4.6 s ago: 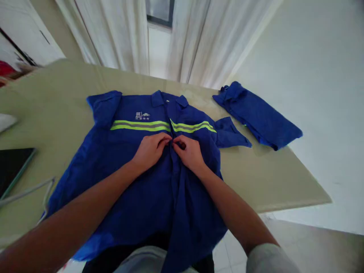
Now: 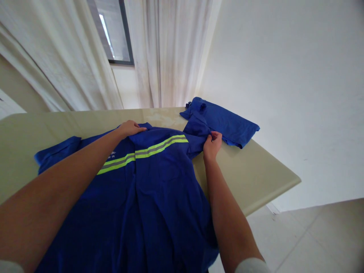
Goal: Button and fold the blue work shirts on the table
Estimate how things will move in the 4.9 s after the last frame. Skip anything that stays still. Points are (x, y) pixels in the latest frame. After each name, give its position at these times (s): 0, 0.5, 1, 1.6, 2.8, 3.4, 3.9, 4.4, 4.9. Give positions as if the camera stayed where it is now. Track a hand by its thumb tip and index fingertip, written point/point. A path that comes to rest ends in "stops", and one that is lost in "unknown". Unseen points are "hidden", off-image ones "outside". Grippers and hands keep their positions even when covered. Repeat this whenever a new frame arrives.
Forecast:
blue work shirt with reflective stripes: (131, 193) (138, 191) (131, 203) (119, 191) (105, 208) (111, 199) (127, 180) (122, 191) (122, 200)
left hand: (146, 130)/(140, 132) (144, 125)/(141, 118) (147, 192)/(147, 170) (148, 226)/(154, 196) (143, 188)/(138, 195) (158, 201)/(163, 187) (156, 214)/(166, 192) (153, 213)/(165, 197) (206, 221)/(208, 226)
right hand: (209, 135)/(211, 131) (209, 137)/(214, 134) (205, 133)/(211, 124) (182, 199)/(182, 179) outside/(160, 270) unknown

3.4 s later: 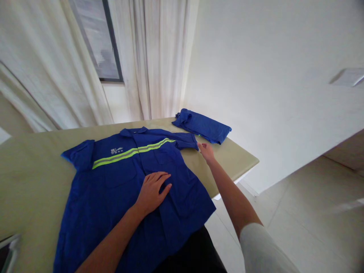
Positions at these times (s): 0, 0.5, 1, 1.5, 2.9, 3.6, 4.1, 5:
blue work shirt with reflective stripes: (135, 188) (142, 176) (140, 183) (141, 190) (153, 186) (155, 187) (155, 182) (154, 194)
left hand: (169, 185)/(171, 176) (168, 196)/(173, 180) (166, 195)/(173, 183) (203, 192)/(204, 196) (81, 171)/(69, 162) (81, 168)/(54, 176) (128, 132)/(128, 132) (139, 161)/(144, 154)

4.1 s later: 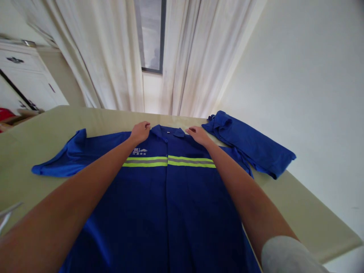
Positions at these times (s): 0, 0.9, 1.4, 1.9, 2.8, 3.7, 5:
blue work shirt with reflective stripes: (162, 197) (155, 219) (151, 214) (151, 220) (149, 220) (146, 214) (150, 222)
left hand: (149, 125)/(150, 124) (150, 165)/(158, 158) (74, 150)/(58, 152) unknown
right hand: (186, 130)/(187, 131) (177, 152)/(174, 146) (161, 165)/(164, 153) stops

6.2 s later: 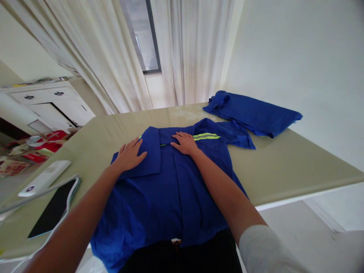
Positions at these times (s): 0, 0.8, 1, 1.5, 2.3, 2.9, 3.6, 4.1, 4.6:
blue work shirt with reflective stripes: (168, 182) (174, 181) (174, 181) (175, 183) (176, 183) (176, 183) (172, 182) stops
left hand: (145, 152)/(141, 140) (164, 146)/(157, 137) stops
right hand: (170, 143)/(172, 136) (207, 123)/(207, 116) (206, 124)/(203, 122) (198, 130)/(196, 120) (208, 117)/(212, 114) (213, 121)/(217, 120) (233, 130)/(239, 128) (234, 123)/(238, 122) (207, 155)/(204, 150)

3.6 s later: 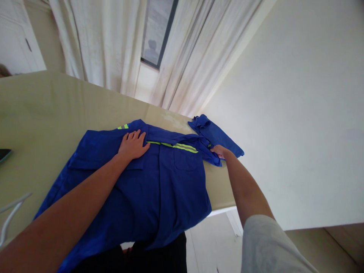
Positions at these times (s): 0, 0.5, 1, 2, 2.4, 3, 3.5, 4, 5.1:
blue work shirt with reflective stripes: (142, 182) (143, 180) (143, 182) (132, 182) (136, 180) (135, 181) (137, 185) (136, 183) (134, 179)
left hand: (149, 143)/(144, 132) (149, 143)/(144, 133) (149, 143)/(144, 133) (173, 156)/(170, 155) (161, 138)/(160, 132) (166, 151)/(163, 148) (167, 175)/(166, 173) (162, 171)/(169, 162) (172, 177)/(172, 177)
right hand: (207, 149)/(212, 150) (212, 145)/(214, 145) (186, 164)/(184, 158) (193, 163)/(190, 163) (192, 159)/(191, 155) (200, 159)/(196, 156) (203, 159)/(200, 158) (192, 172)/(189, 165) (203, 176)/(196, 166)

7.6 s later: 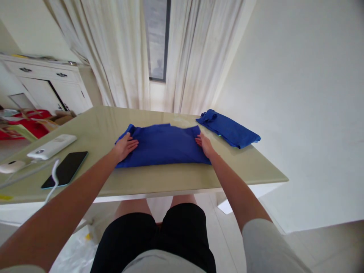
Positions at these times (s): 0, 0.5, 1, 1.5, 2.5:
blue work shirt with reflective stripes: (164, 146) (162, 153) (165, 171) (165, 169) (164, 174)
left hand: (132, 134)/(136, 134) (119, 165)/(114, 164) (110, 172)/(106, 175) (122, 154)/(115, 157) (169, 144)/(167, 144)
right hand: (201, 132)/(195, 135) (208, 153)/(210, 154) (219, 166)/(222, 170) (211, 154)/(213, 159) (187, 144)/(188, 144)

